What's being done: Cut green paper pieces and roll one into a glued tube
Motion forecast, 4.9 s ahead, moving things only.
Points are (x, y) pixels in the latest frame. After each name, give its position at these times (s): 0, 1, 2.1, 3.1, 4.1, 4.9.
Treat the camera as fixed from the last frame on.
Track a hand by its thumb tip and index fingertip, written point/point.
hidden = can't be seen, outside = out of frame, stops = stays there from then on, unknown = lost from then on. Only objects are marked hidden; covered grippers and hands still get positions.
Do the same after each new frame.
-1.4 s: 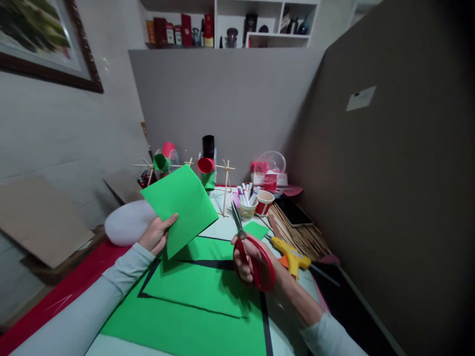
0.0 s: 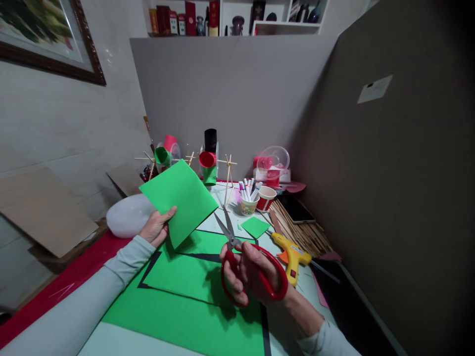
green paper sheet: (180, 201) (182, 202) (186, 205) (192, 210) (197, 215) (198, 216)
left hand: (177, 206)/(179, 201) (180, 208)/(180, 202) (186, 211)/(183, 201) (189, 215)/(187, 203) (191, 218)/(191, 204) (193, 220)/(193, 205)
right hand: (244, 240)/(223, 258) (244, 240)/(223, 257) (243, 235)/(228, 255) (243, 234)/(236, 273) (244, 232)/(240, 270) (245, 230)/(245, 272)

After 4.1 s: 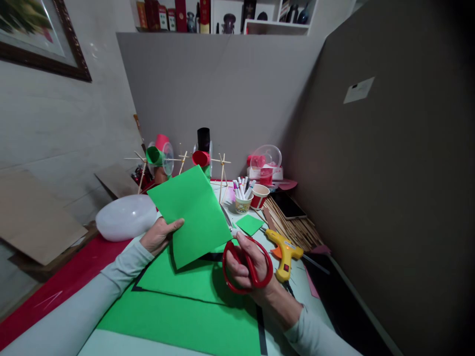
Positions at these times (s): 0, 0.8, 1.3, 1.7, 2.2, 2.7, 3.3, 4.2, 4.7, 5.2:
green paper sheet: (191, 215) (192, 216) (189, 214) (192, 219) (191, 222) (190, 222) (188, 232) (171, 208) (171, 210) (185, 223)
red-handled scissors: (241, 252) (241, 249) (243, 248) (245, 248) (243, 248) (244, 249) (246, 242) (240, 252) stops
left hand: (185, 218)/(185, 204) (188, 220)/(187, 205) (186, 218)/(185, 203) (187, 222)/(186, 218) (182, 225)/(181, 220) (183, 225)/(182, 210) (179, 227)/(183, 209) (163, 212)/(164, 203) (161, 213)/(165, 202) (179, 223)/(179, 204)
right hand: (238, 230)/(235, 267) (240, 228)/(239, 269) (245, 226)/(236, 271) (245, 228)/(231, 271) (245, 230)/(236, 277) (240, 231)/(225, 244) (237, 237)/(227, 240) (237, 238)/(220, 258) (236, 239)/(219, 259) (235, 235)/(228, 270)

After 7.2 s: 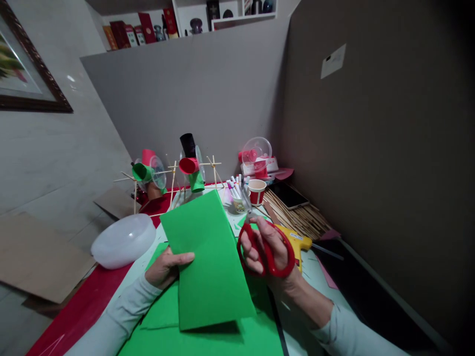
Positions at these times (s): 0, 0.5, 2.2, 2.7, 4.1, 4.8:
green paper sheet: (207, 262) (179, 221) (225, 218) (209, 252) (212, 228) (215, 226)
red-handled scissors: (258, 235) (237, 252) (253, 258) stops
left hand: (196, 254)/(197, 230) (175, 230)/(175, 222) unknown
right hand: (256, 215)/(244, 232) (243, 256)/(238, 254) (263, 205)/(265, 216) (241, 226)/(243, 237) (248, 219)/(245, 220) (250, 218)/(248, 218)

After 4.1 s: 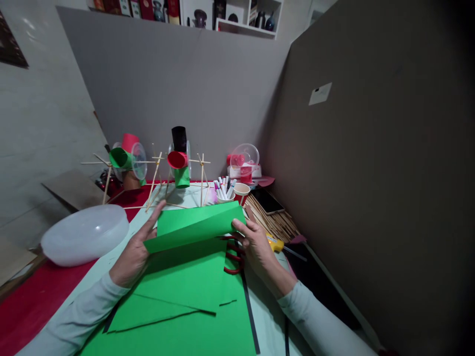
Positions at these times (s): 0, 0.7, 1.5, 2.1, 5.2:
green paper sheet: (197, 226) (200, 225) (200, 226) (201, 229) (186, 227)
right hand: (233, 220)/(229, 221) (236, 219)/(232, 219) (234, 222)/(240, 228) (231, 226)/(231, 217) (219, 240)/(226, 240)

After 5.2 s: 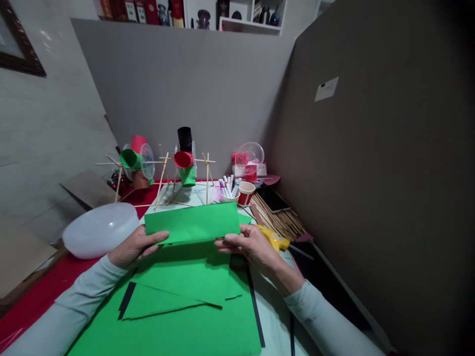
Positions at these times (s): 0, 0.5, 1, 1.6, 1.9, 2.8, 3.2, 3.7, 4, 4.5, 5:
green paper sheet: (193, 223) (194, 219) (178, 239) (192, 231) (197, 229) (193, 282) (200, 260) (204, 260) (211, 295) (203, 283) (213, 249)
left hand: (172, 233)/(151, 250) (171, 220)/(162, 237) (196, 246)/(190, 276) (166, 221)/(160, 244) (165, 221)/(162, 234) (190, 255)/(199, 261) (205, 245)/(207, 248) (179, 218)/(176, 210) (209, 256)/(205, 267) (184, 239)/(180, 245) (179, 205)/(181, 207)
right hand: (225, 236)/(231, 237) (222, 229)/(222, 240) (195, 260)/(193, 270) (207, 247)/(205, 268) (212, 242)/(210, 263) (220, 233)/(234, 241) (216, 240)/(216, 252) (215, 242)/(217, 254) (204, 262)/(209, 275) (207, 259)/(218, 272) (222, 232)/(228, 246)

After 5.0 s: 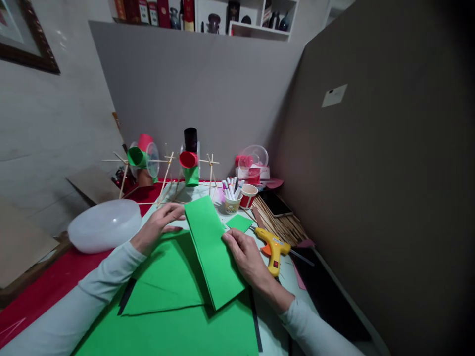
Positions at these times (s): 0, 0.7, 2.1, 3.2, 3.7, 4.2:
green paper sheet: (215, 250) (211, 291) (194, 220) (169, 212) stops
red-handled scissors: (239, 245) (239, 245) hidden (234, 221) (206, 266) (210, 267)
left hand: (183, 205)/(185, 207) (206, 243)/(197, 254) (200, 221)/(200, 222) (168, 213)/(171, 206) stops
right hand: (225, 234)/(230, 248) (208, 256)/(223, 269) (220, 235)/(219, 249) (248, 232)/(241, 216) (218, 268)/(197, 264) (222, 246)/(195, 271)

